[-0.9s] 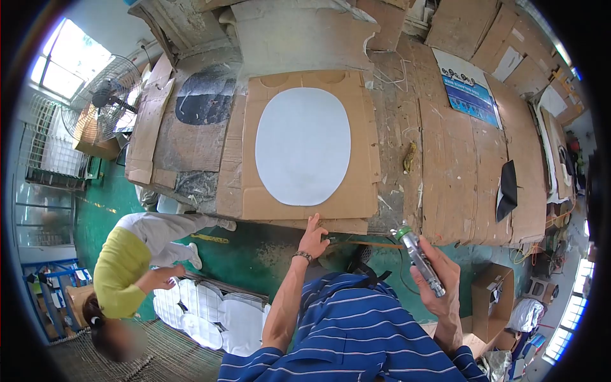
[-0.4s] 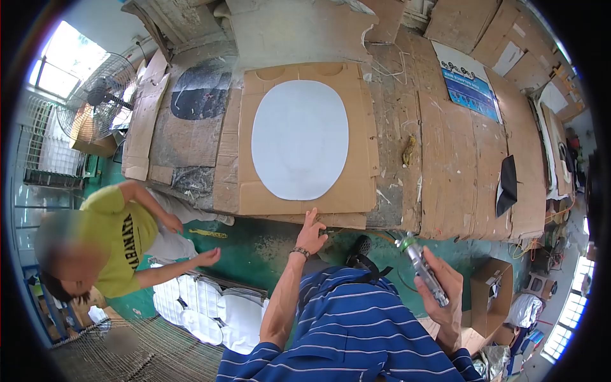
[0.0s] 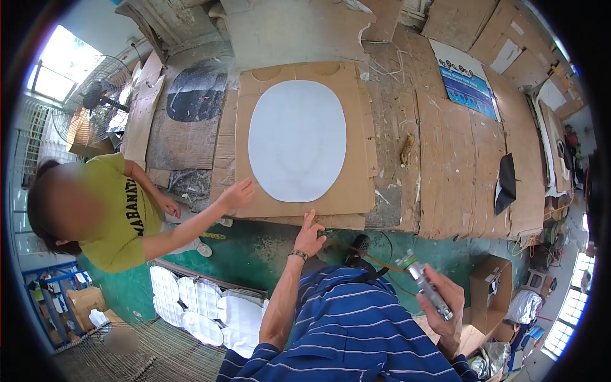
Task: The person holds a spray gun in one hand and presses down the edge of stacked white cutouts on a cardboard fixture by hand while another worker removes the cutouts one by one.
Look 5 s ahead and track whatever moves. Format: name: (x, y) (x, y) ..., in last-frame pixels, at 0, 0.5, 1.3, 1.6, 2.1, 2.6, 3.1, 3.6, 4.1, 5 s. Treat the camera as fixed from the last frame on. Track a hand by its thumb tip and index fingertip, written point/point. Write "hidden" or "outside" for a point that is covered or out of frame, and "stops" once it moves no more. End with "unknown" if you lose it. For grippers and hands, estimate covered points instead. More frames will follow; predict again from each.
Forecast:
silver spray gun with green collar: (427, 287) (410, 285) (445, 256) (423, 273) (378, 279) (404, 271) (410, 263) (402, 274) (434, 276) (399, 280)
white oval cutout: hidden hidden (288, 156) (287, 151) (293, 143) stops
left hand: (324, 239)/(322, 230) (328, 234)/(327, 224) (327, 219)/(321, 206) (329, 193)/(311, 174) (335, 189)/(317, 169) (320, 215)/(309, 196) (296, 256)/(295, 255) (296, 261)/(295, 260) (312, 250)/(311, 246) (324, 222)/(320, 213)
right hand: (418, 298)/(427, 266) (401, 293)/(415, 262) (451, 276)/(450, 234) (422, 285)/(426, 250) (375, 291)/(381, 256) (397, 283)/(405, 248) (400, 272)/(409, 237) (404, 290)/(403, 252) (425, 288)/(434, 255) (407, 292)/(403, 254)

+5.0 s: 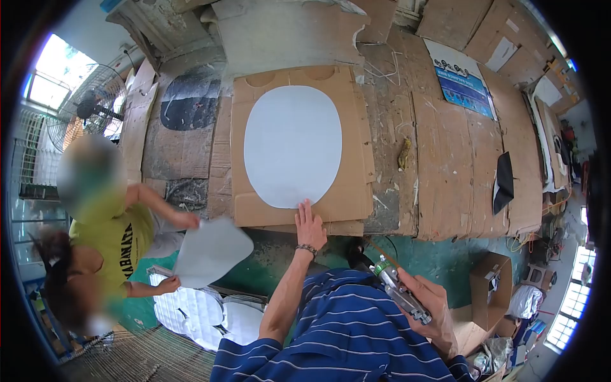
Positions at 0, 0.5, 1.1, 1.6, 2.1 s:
silver spray gun with green collar: (399, 291) (407, 292) (425, 275) (418, 285) (427, 288)
left hand: (322, 229)/(318, 221) (311, 247)/(310, 242) (296, 273)/(298, 273) stops
right hand: (407, 303)/(402, 267) (410, 307)/(405, 270) (420, 284)/(427, 255) (416, 294)/(418, 261) (424, 297)/(431, 266)

